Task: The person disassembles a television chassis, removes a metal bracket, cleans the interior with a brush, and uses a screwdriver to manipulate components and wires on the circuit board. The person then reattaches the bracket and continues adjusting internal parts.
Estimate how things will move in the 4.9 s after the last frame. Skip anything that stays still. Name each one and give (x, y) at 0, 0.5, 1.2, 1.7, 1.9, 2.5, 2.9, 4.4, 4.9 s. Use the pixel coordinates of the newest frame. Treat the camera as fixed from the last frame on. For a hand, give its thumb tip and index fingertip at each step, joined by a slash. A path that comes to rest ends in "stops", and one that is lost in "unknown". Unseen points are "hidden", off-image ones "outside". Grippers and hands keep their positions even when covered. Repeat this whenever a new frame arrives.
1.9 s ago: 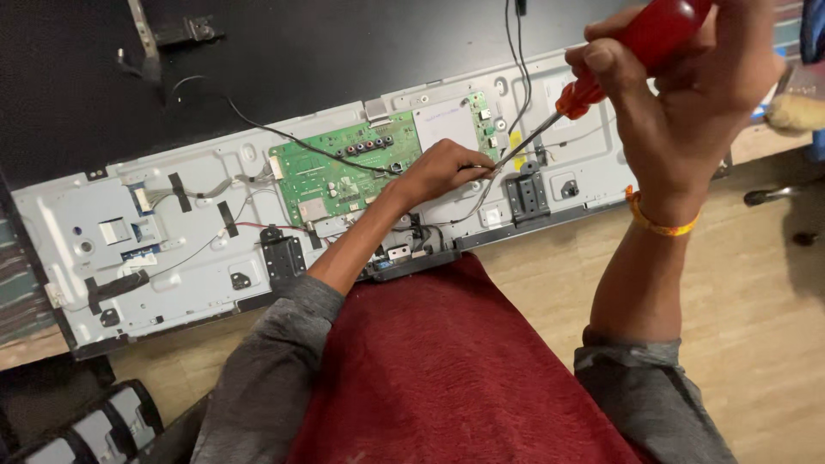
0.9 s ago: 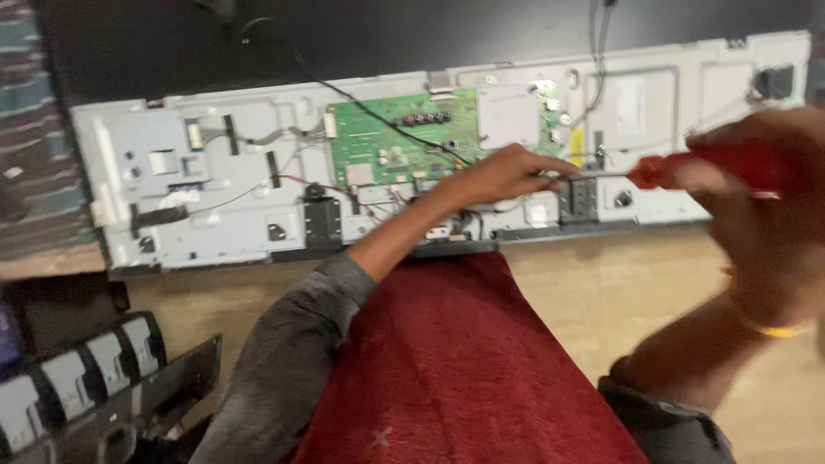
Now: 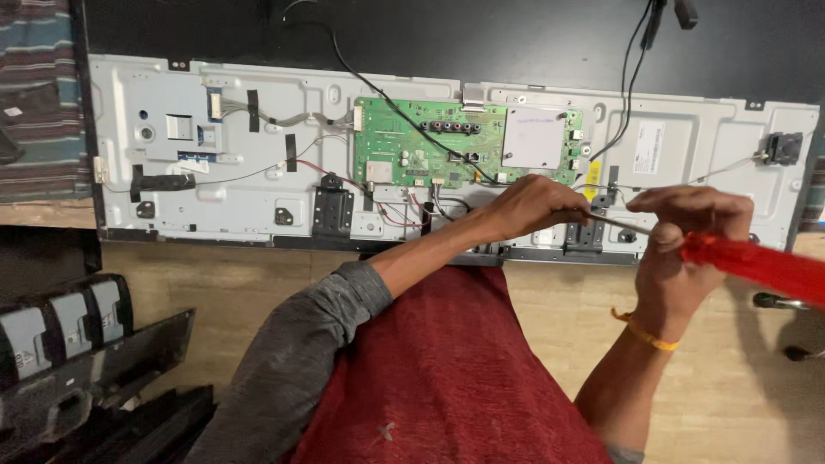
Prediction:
red-handled screwdriver: (696, 249) (656, 213) (766, 165) (601, 90) (602, 94) (595, 98) outside (711, 210) (701, 201)
left hand: (585, 224)/(587, 220) (579, 206)/(572, 199) (413, 120)/(408, 119) (353, 146)/(333, 151) (355, 145)/(333, 152) (346, 140)/(331, 146) (411, 127)/(425, 132) (438, 147)/(445, 135) (432, 144)/(442, 131)
right hand: (660, 216)/(682, 203) (611, 195)/(605, 173) (701, 171)/(692, 156) (588, 130)/(595, 125) (579, 135)/(591, 131) (586, 132)/(599, 129) (781, 121)/(774, 114) (629, 178)/(655, 188) (623, 172)/(646, 180)

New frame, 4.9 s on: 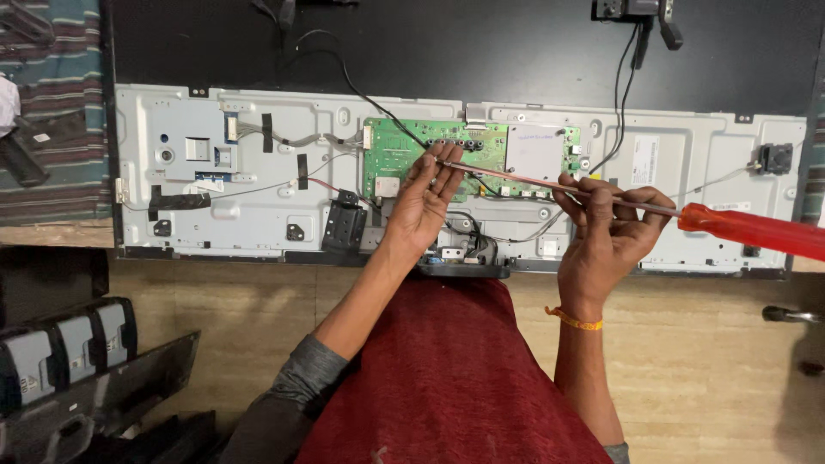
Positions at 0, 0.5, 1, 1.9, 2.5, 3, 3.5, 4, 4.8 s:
red-handled screwdriver: (677, 214) (640, 215) (572, 29) (454, 2) outside outside outside (559, 12) (643, 172)
left hand: (429, 159)/(438, 147) (408, 151)/(424, 149) (403, 132)/(405, 101) (373, 105)/(376, 95) (311, 131)/(327, 133) (305, 167)/(315, 160) (330, 166)/(349, 151) (348, 168)/(355, 163) (388, 165)/(412, 164)
right hand: (607, 187)/(628, 195) (545, 182)/(568, 183) (485, 48)/(503, 41) (406, 46)/(427, 39) (395, 33)/(403, 17) (387, 37)/(392, 23) (379, 37)/(388, 21) (458, 43)/(478, 33) (567, 157)/(586, 159)

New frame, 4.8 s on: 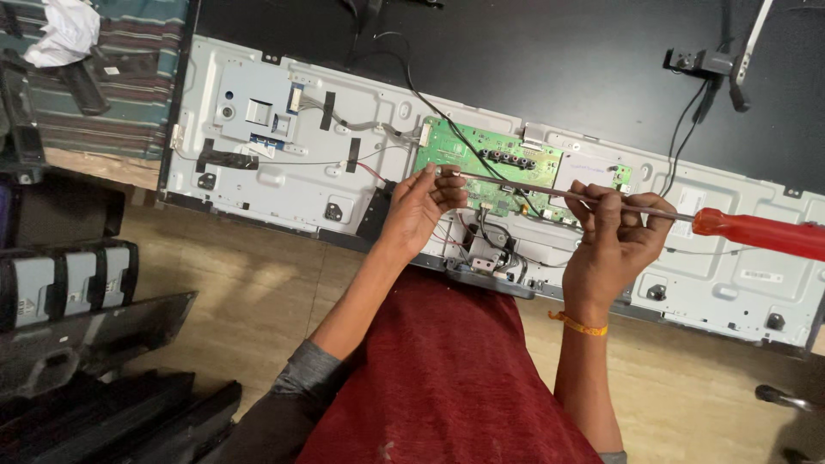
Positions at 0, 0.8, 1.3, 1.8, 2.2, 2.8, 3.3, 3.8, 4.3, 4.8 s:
red-handled screwdriver: (690, 219) (681, 219) (681, 223) (647, 220) (562, 154) (516, 106) (479, 99) (471, 93) (484, 90) (458, 124)
left hand: (431, 167)/(453, 171) (431, 166)/(452, 172) (428, 174)/(451, 178) (406, 173)/(439, 190) (367, 189)/(386, 198) (430, 163)/(427, 147) (452, 161)/(455, 147) (445, 155)/(451, 131) (449, 152)/(453, 139) (441, 164)/(442, 160)
right hand: (617, 192)/(633, 198) (602, 196)/(619, 198) (603, 200)/(620, 204) (535, 194)/(564, 194) (478, 164)/(495, 154) (456, 145)/(473, 135) (441, 137)/(441, 126) (435, 128)/(442, 112) (450, 124)/(460, 118) (452, 153)/(465, 116)

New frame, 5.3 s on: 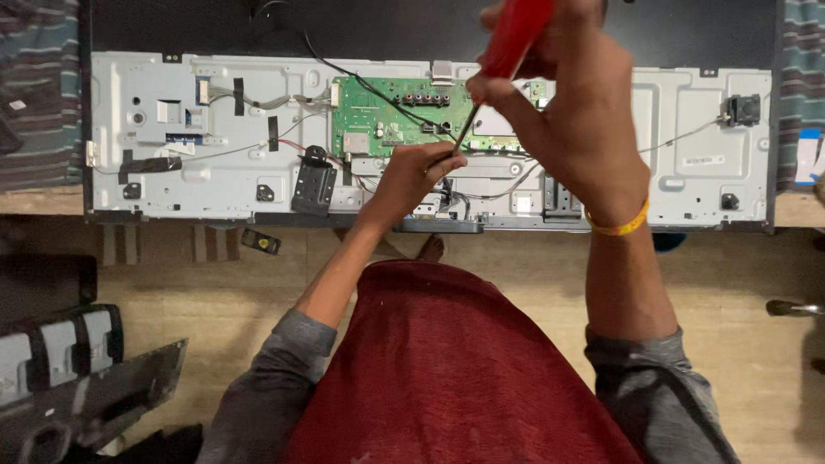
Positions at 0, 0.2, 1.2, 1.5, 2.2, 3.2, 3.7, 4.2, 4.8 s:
red-handled screwdriver: (490, 77) (491, 80) (488, 91) (495, 103) (567, 67) (631, 63) (630, 75) (646, 92) (652, 84)
left hand: (464, 159)/(459, 158) (465, 163)/(461, 157) (463, 168)/(463, 159) (467, 177)/(468, 156) (502, 159)/(499, 150) (538, 146)/(531, 140) (532, 143)/(534, 129) (561, 146)/(559, 133) (556, 144)/(563, 133)
right hand: (475, 83)/outside (473, 95)/(523, 11) (477, 109)/(518, 33) (467, 105)/(500, 20) (570, 66)/(631, 4) (641, 25)/(668, 23) (677, 31)/(687, 21) (665, 47)/(690, 27) (698, 42)/(729, 38)

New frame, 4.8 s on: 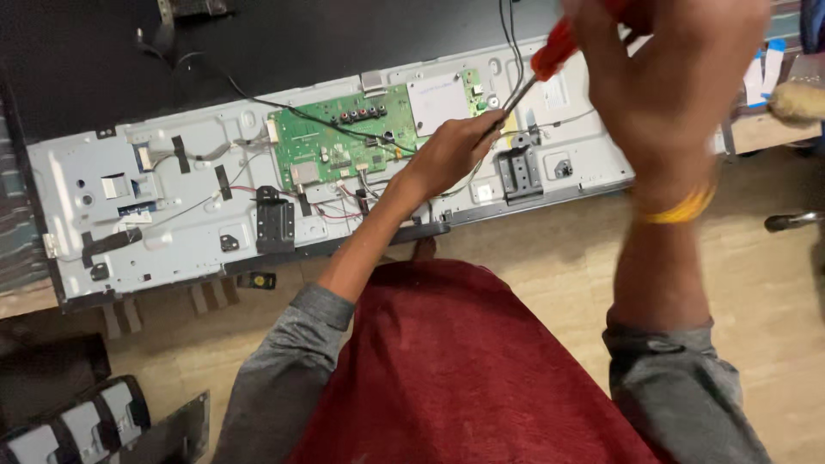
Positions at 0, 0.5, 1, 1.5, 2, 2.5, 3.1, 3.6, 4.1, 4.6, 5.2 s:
red-handled screwdriver: (547, 62) (541, 55) (564, 22) outside outside outside (576, 14) (583, 25) outside outside outside
left hand: (501, 134)/(506, 121) (504, 129)/(502, 126) (490, 120)/(492, 114) (501, 92)/(494, 87) (506, 100)/(497, 95) (513, 101)/(506, 85) (535, 66)/(530, 67) (534, 65)/(523, 65) (501, 73)/(503, 64) (439, 48)/(439, 34) (411, 57)/(408, 47)
right hand: (575, 12)/(601, 3) (555, 1)/outside outside outside outside outside outside outside outside outside outside

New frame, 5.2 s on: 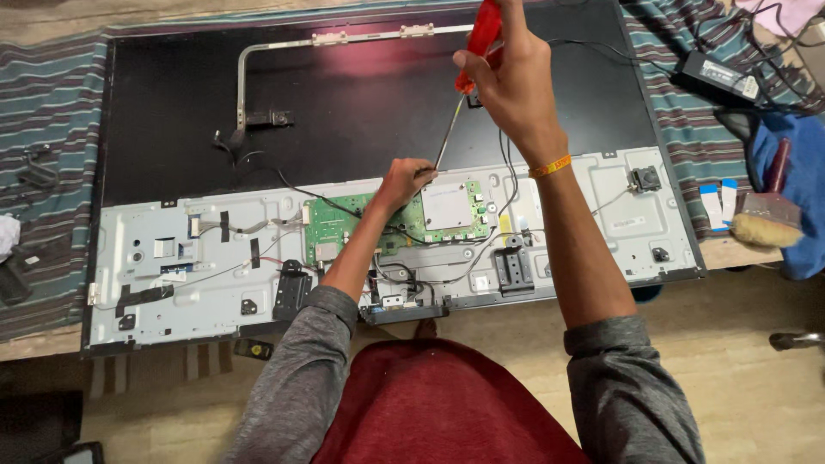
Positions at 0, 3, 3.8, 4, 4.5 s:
red-handled screwdriver: (465, 82) hidden (234, 193) (128, 214) (164, 208)
left hand: (435, 175)/(434, 169) (367, 228)/(368, 222) (248, 283)/(211, 268) (221, 302)/(229, 294) (126, 302)/(123, 295)

